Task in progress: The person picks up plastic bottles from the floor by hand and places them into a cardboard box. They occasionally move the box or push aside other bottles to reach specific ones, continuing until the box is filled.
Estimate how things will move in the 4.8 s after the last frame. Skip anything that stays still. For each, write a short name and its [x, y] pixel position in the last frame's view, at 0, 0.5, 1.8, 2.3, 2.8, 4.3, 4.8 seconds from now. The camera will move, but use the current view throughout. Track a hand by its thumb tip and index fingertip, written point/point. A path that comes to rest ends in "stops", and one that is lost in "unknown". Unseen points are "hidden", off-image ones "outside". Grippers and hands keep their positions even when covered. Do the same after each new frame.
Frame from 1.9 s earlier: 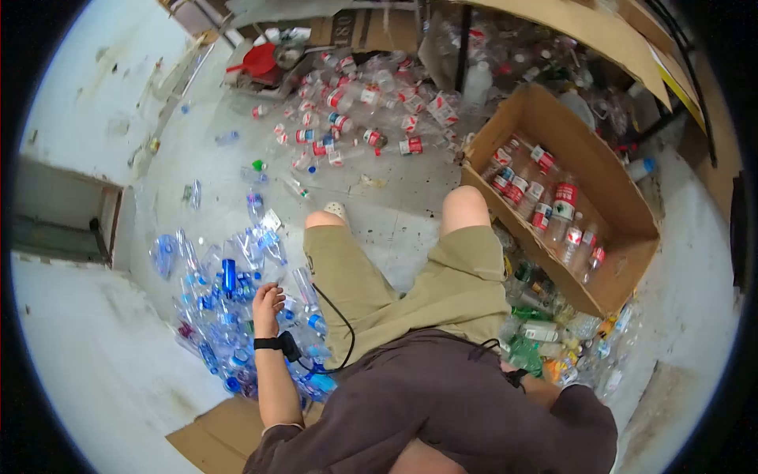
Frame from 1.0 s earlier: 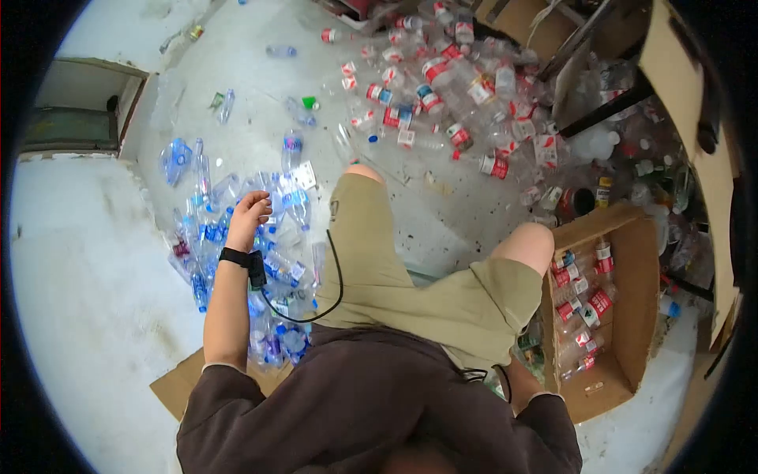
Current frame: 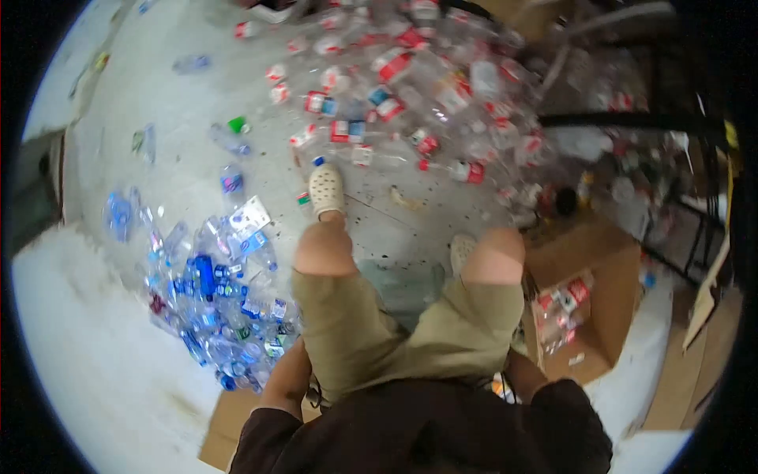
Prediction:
open cardboard box: [577, 296] [577, 296] [592, 317] [581, 319] [570, 302] stops
pale green stool: [403, 290] [398, 256] hidden hidden hidden hidden hidden
clear bottle with white and red label: hidden hidden hidden hidden hidden [513, 274] [499, 148]
left hand: [349, 321]/[353, 316] [313, 262]/[316, 252] [266, 276]/[266, 257] [268, 272]/[268, 253] [269, 272]/[269, 253] [349, 326]/[356, 290] [475, 167]/[477, 139]
right hand: [477, 318]/[475, 314] [489, 314]/[487, 308] [568, 358]/[569, 350] [563, 336]/[565, 326] [552, 290]/[538, 276] [542, 302]/[535, 298] [520, 192]/[508, 186]

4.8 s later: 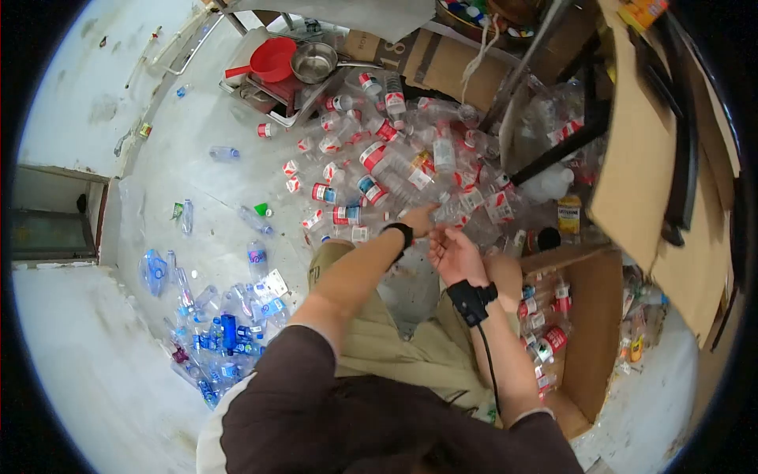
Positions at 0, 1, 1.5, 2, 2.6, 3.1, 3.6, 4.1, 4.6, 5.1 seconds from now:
clear bottle with white and red label: [456, 207] [425, 253] [586, 352] [569, 379] hidden hidden hidden hidden hidden [574, 427]
large clear jug with red label: [388, 168] [388, 168] [388, 168] [388, 168] [388, 168] [388, 168] [384, 168] [386, 169] [405, 214] [513, 314]
left hand: [436, 227]/[438, 204] [403, 258]/[414, 234] [347, 348]/[356, 319] [345, 330]/[352, 305] [375, 284]/[383, 266] [416, 225]/[399, 211] [414, 191]/[384, 196] [407, 186]/[388, 191] [393, 266]/[391, 236] [412, 402]/[408, 328]
right hand: [450, 231]/[441, 229] [434, 233]/[420, 236] [556, 379]/[569, 353] [564, 394]/[582, 394] [495, 276]/[485, 265] [496, 254]/[481, 238] [499, 246]/[481, 232] [497, 249]/[481, 233] [443, 278]/[445, 249] [469, 400]/[512, 343]

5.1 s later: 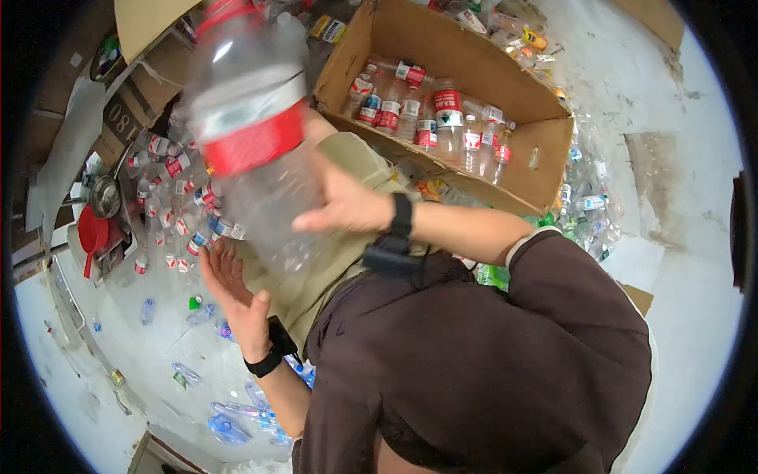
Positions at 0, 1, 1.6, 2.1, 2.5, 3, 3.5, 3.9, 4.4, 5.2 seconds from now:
large clear jug with red label: [255, 136] [490, 141] hidden hidden hidden hidden [480, 130] stops
clear bottle with red and blue label: [208, 202] [208, 202] [208, 202] [208, 202] [208, 202] [195, 194] [223, 150] [228, 142] [221, 137] [467, 100]
clear bottle with yellow and red label: [213, 157] [213, 157] [213, 157] [213, 157] [213, 157] [213, 157] [213, 157] [222, 161] [192, 174] [178, 322]
left hand: [267, 288]/[205, 247] [205, 287]/[200, 269] [192, 263]/[191, 251] [221, 185]/[214, 185] [224, 179]/[210, 183] [211, 183]/[202, 181] [215, 185]/[220, 177] [227, 152]/[228, 166] [199, 163]/[202, 165] [178, 333]/[182, 317]
right hand: [303, 229]/[290, 148] [497, 163]/[506, 160] [384, 93]/[369, 95] [227, 138]/[222, 146] [223, 133]/[221, 138] [212, 140]/[213, 144] [217, 157]/[219, 151] [223, 150]/[226, 147] [209, 138]/[210, 141] [463, 104]/[464, 93]

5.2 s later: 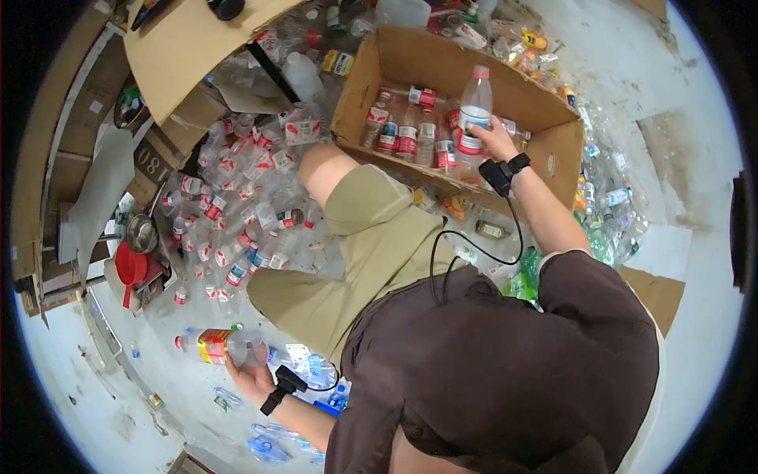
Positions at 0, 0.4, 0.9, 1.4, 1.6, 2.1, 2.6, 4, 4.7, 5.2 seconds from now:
clear bottle with red and blue label: [474, 118] [483, 160] [437, 160] stops
clear bottle with yellow and red label: [221, 346] [216, 317] [323, 179] [518, 117] [529, 130] [523, 144] stops
clear bottle with green cap: [275, 316] [275, 316] [275, 316] [275, 316] [275, 316] [275, 316] [275, 316] [244, 320] [248, 314] [504, 50]
left hand: [222, 355]/[225, 341] [217, 326]/[219, 313] [352, 249]/[310, 205] [251, 294]/[239, 277] [239, 305]/[231, 290] [234, 335]/[226, 324] [262, 377]/[257, 371] [256, 322]/[259, 317] [269, 354]/[248, 320] [238, 343]/[233, 328]
right hand: [470, 124]/[470, 112] [493, 163]/[510, 147] [356, 240]/[336, 191] [517, 145]/[538, 128] [525, 150]/[551, 132] [406, 158]/[397, 149] [301, 221]/[292, 229] [263, 240]/[267, 245] [264, 300]/[239, 260] [533, 48]/[512, 45]

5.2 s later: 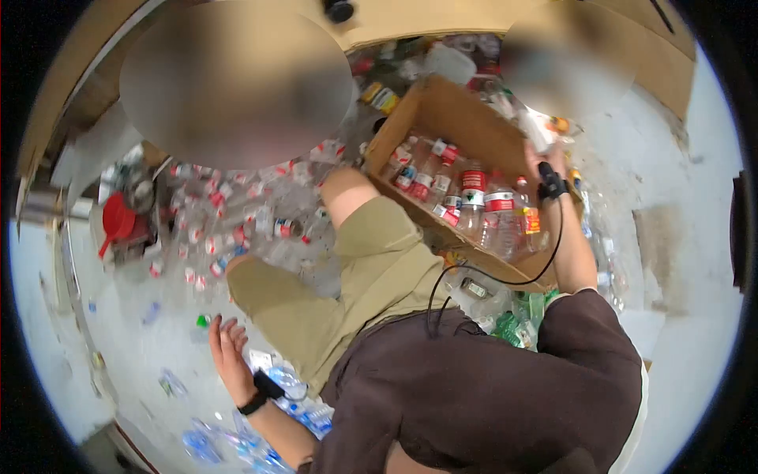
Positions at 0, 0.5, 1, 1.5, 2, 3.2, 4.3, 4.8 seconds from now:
clear bottle with blue cap: [232, 292] [232, 292] [232, 293] [232, 298] [212, 267] [474, 174] hidden hidden
left hand: [222, 332]/[219, 316] [233, 323]/[232, 316] [261, 298]/[245, 296] [247, 297]/[245, 294] [223, 332]/[220, 324] [239, 346]/[229, 328] [239, 276]/[233, 267] [243, 299]/[230, 293]
right hand: [561, 132]/[543, 125] [348, 177]/[331, 197] [317, 174]/[310, 192] [301, 176]/[300, 194] [276, 203]/[272, 219] [497, 191]/[492, 195] [340, 176]/[343, 182] [263, 195]/[273, 197]

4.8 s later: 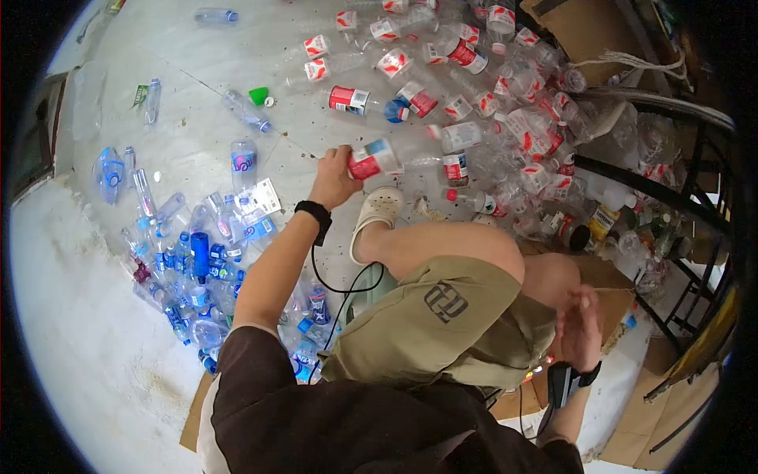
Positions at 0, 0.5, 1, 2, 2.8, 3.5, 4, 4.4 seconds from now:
clear bottle with red and blue label: [388, 154] [566, 222] [589, 316] [533, 347] [529, 345] hidden hidden hidden
clear bottle with white and red label: [405, 161] [409, 161] [381, 159] [425, 343] [575, 308] hidden hidden hidden
clear bottle with red and blue label: [353, 102] [353, 102] [353, 102] [353, 102] [353, 102] [353, 102] [333, 143] [341, 140]
left hand: [358, 181]/[352, 153] [409, 175]/[407, 135] [366, 179]/[361, 165] [331, 339]/[319, 310] [434, 400]/[442, 370] [336, 222]/[325, 201] [366, 153]/[374, 135] [371, 145]/[374, 136]
right hand: [587, 299]/[576, 289] [625, 278]/[625, 256] [596, 363]/[591, 354] [560, 362]/[559, 353] [570, 353]/[564, 340] [572, 358]/[567, 348] [576, 329]/[567, 322] [578, 321]/[568, 315]

